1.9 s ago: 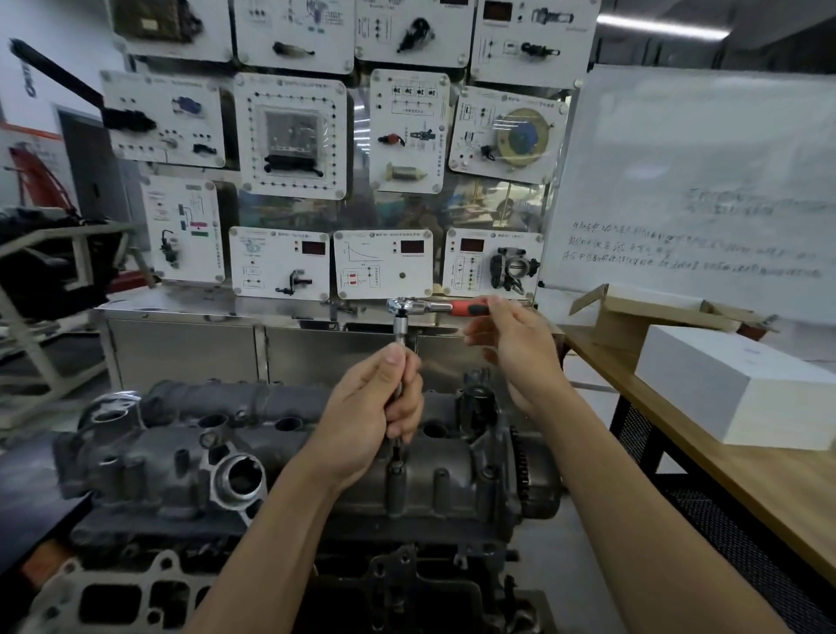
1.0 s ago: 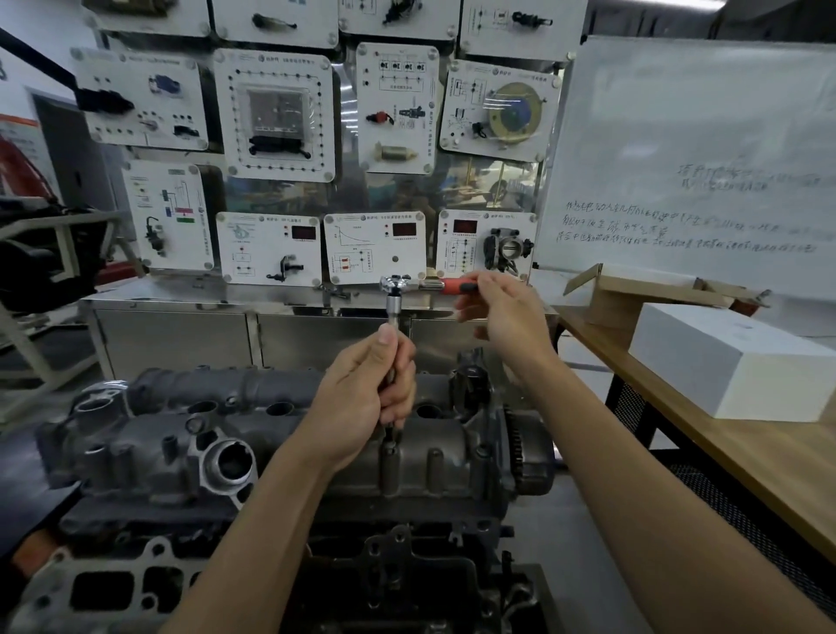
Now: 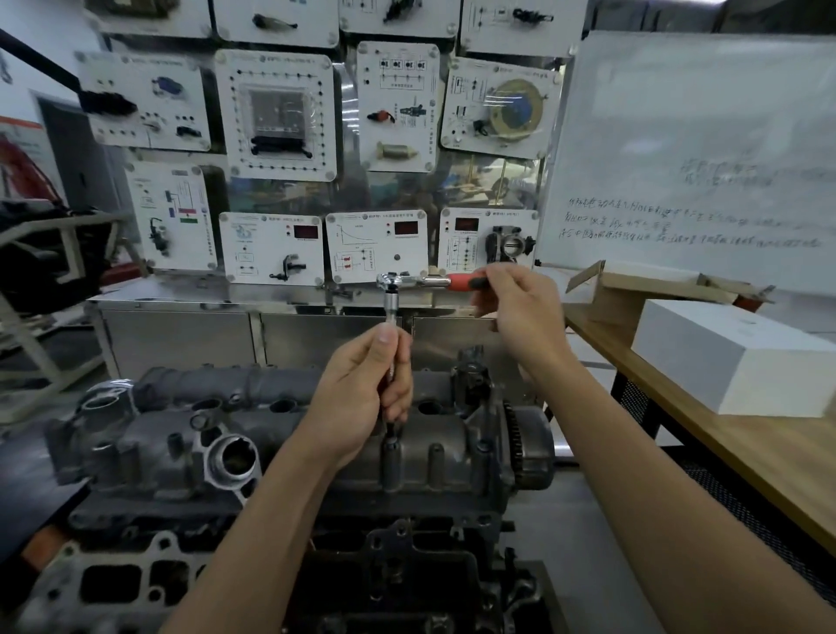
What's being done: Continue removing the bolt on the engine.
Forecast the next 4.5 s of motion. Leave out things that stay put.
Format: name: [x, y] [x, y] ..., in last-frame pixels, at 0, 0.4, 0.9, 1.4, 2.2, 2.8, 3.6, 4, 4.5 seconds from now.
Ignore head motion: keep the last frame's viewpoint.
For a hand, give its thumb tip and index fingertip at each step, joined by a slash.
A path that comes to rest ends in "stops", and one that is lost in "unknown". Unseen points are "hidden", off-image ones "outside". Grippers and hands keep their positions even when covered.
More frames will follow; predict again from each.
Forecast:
red-handled ratchet wrench with extension and socket: [425, 281] [398, 326] [436, 284] [431, 301] [451, 317] [428, 282] [417, 283] [439, 307] [413, 283]
left hand: [394, 325]/[411, 361] [418, 338]/[410, 353] [366, 235]/[405, 324] [390, 238]/[408, 319] [410, 273]/[398, 313] [395, 270]/[376, 303] [412, 273]/[385, 308] [416, 276]/[405, 308] [407, 274]/[387, 312]
right hand: [493, 266]/[471, 279] [378, 310]/[380, 306] [498, 272]/[470, 287] [482, 322]/[474, 315] [423, 327]/[426, 324] [473, 283]/[460, 265] [448, 286]/[439, 296] [447, 337]/[516, 334] [426, 298]/[431, 296]

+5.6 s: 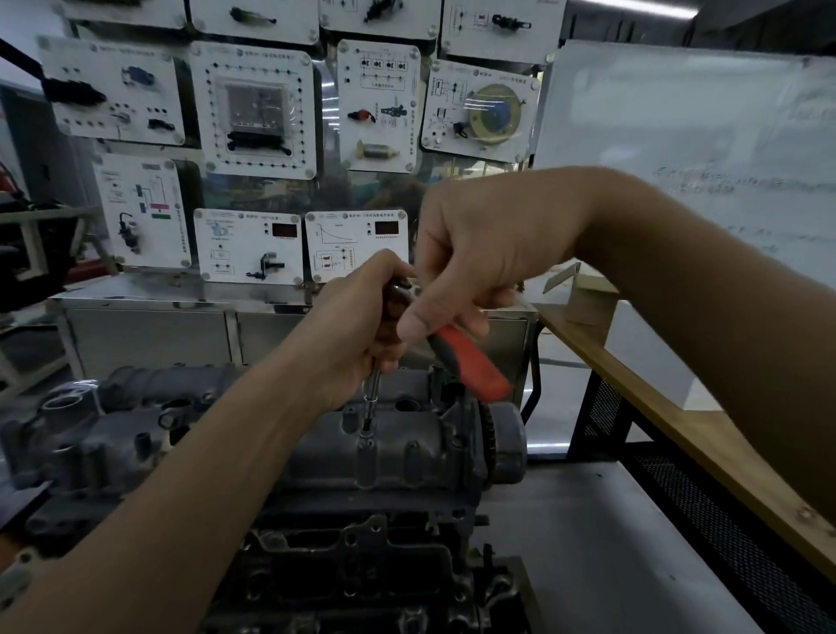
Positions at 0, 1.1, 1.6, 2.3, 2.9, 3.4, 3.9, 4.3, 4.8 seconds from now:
red-handled ratchet wrench with extension and socket: [438, 337] [402, 290] [379, 281] [426, 307] [411, 282] [388, 282] [422, 293] [374, 278] [415, 282]
left hand: [408, 275]/[401, 305] [386, 268]/[363, 308] [393, 259]/[365, 313] [393, 271]/[375, 307] [391, 267]/[365, 302] [405, 271]/[375, 313] [389, 270]/[360, 297] [389, 266]/[363, 307] [392, 267]/[373, 305]
right hand: [408, 324]/[456, 326] [405, 284]/[474, 300] [394, 276]/[356, 275] [383, 302]/[464, 332] [412, 319]/[453, 320] [398, 287]/[401, 289] [392, 296]/[449, 316] [383, 274]/[371, 289] [422, 290]/[431, 288]

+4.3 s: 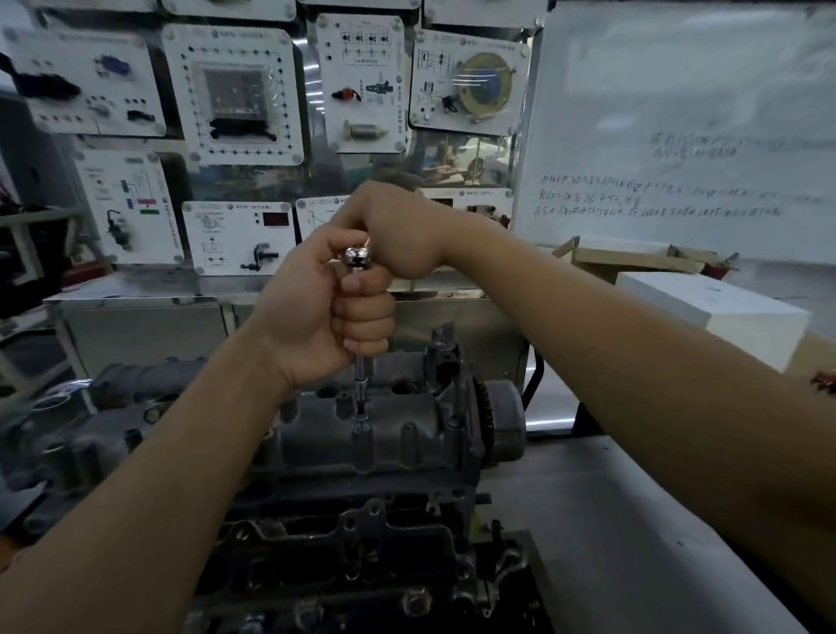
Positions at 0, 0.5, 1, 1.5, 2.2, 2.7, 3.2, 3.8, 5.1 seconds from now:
red-handled ratchet wrench with extension and socket: [358, 258] [400, 260] [396, 257] [360, 254] [382, 257] [417, 283] [342, 257] [369, 254] [363, 249]
left hand: [372, 244]/[346, 288] [375, 246]/[356, 286] [369, 245]/[346, 281] [373, 244]/[347, 285] [395, 248]/[375, 289] [381, 248]/[361, 285] [366, 244]/[331, 292] [370, 242]/[353, 289] [338, 237]/[335, 283]
right hand: [370, 254]/[356, 269] [408, 267]/[419, 266] [398, 261]/[434, 270] [379, 272]/[363, 287] [399, 262]/[400, 282] [375, 269]/[443, 286] [367, 254]/[350, 228] [382, 256]/[401, 272] [384, 261]/[387, 258]

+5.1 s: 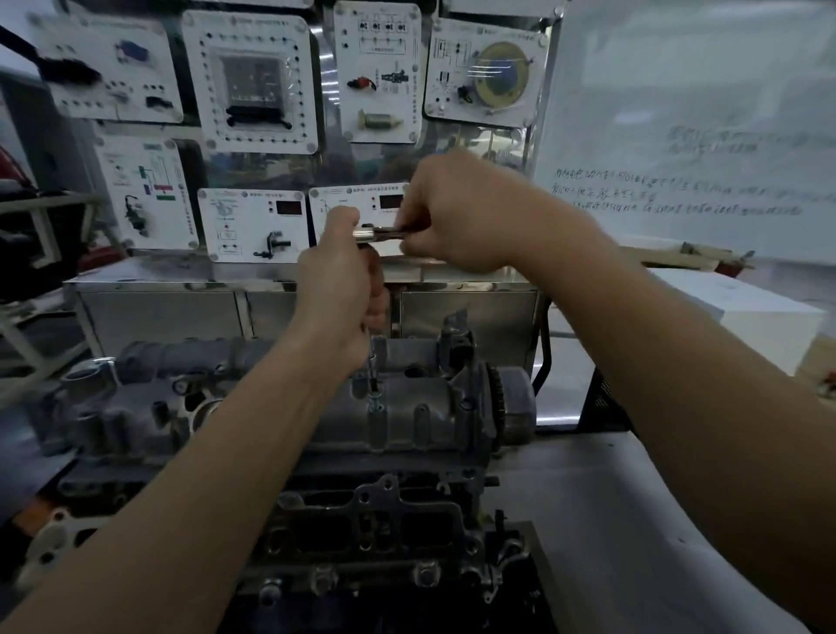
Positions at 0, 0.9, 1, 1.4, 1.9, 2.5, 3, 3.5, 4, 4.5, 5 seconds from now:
red-handled ratchet wrench with extension and socket: [383, 234] [405, 237] [410, 243] [390, 238] [407, 241] [427, 244] [380, 234] [394, 238] [422, 236] [373, 241] [437, 247]
left hand: [359, 221]/[356, 265] [382, 222]/[377, 258] [390, 221]/[394, 262] [407, 221]/[374, 262] [401, 226]/[380, 263] [400, 223]/[401, 258] [369, 225]/[356, 259] [397, 221]/[392, 267] [370, 212]/[384, 261] [389, 225]/[360, 266] [411, 230]/[413, 273]
right hand: [403, 246]/[406, 244] [409, 246]/[446, 246] [407, 253]/[451, 235] [408, 249]/[401, 266] [424, 247]/[415, 257] [433, 250]/[449, 241] [398, 244]/[370, 239] [420, 240]/[389, 237] [444, 251]/[454, 250] [369, 248]/[341, 245] [475, 241]/[482, 243]

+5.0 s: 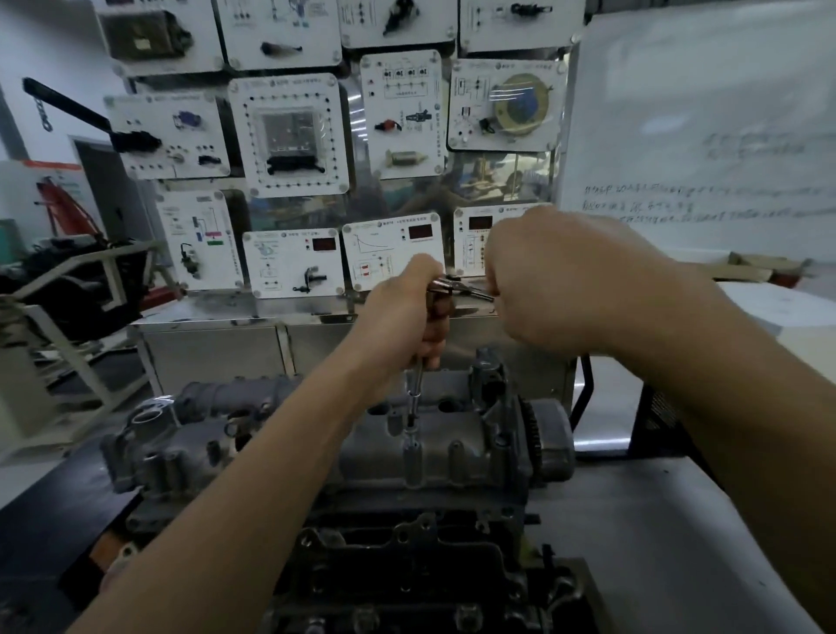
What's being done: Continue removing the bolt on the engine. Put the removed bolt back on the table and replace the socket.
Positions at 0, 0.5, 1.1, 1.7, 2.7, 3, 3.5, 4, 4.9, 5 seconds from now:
red-handled ratchet wrench with extension and socket: [462, 289] [418, 282] [417, 282] [402, 257] [375, 292] [385, 284] outside outside [791, 296] [731, 255]
long dark metal bolt: [411, 435] [411, 435] [411, 435] [411, 435] [407, 437] [423, 380] outside outside hidden hidden
left hand: [437, 273]/[441, 315] [410, 269]/[390, 308] [425, 273]/[407, 313] [365, 247]/[357, 282] [340, 290]/[332, 324] [354, 284]/[345, 315] outside outside [747, 269]/[758, 312] [682, 229]/[693, 273]
right hand: [500, 281]/[506, 285] [426, 285]/[418, 306] [420, 288]/[378, 306] [440, 304]/[449, 239] [390, 420]/[407, 428] [439, 341]/[443, 361] outside outside [830, 323]/[800, 321] [744, 305]/[704, 316]

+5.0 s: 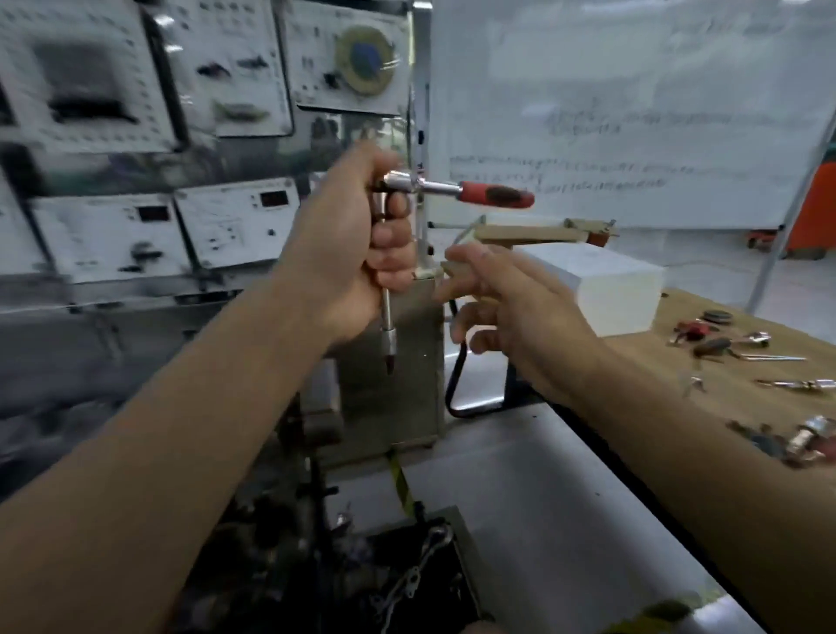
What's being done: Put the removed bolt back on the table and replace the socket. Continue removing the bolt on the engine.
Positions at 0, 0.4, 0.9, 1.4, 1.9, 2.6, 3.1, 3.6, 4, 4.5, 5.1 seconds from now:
red-handled ratchet wrench with extension and socket: [438, 188] [240, 178] [289, 236] [290, 234] [262, 259] [276, 238] [232, 234] [267, 266] [249, 240] [301, 248] [288, 271]
left hand: [399, 162]/[398, 207] [168, 168]/[151, 229] [249, 213]/[229, 274] [245, 210]/[231, 273] [208, 200]/[265, 242] [204, 244]/[264, 274] [186, 239]/[242, 295] [226, 261]/[278, 279] [254, 318]/[273, 327] [260, 321]/[257, 330] [261, 320]/[268, 345]
right hand: [460, 241]/[439, 257] [200, 177]/[183, 181] [256, 206]/[231, 281] [255, 201]/[230, 278] [206, 221]/[176, 227] [224, 211]/[186, 221] [233, 205]/[183, 223] [218, 239]/[212, 225] [264, 219]/[200, 244] [245, 210]/[199, 218] [224, 237]/[220, 226]

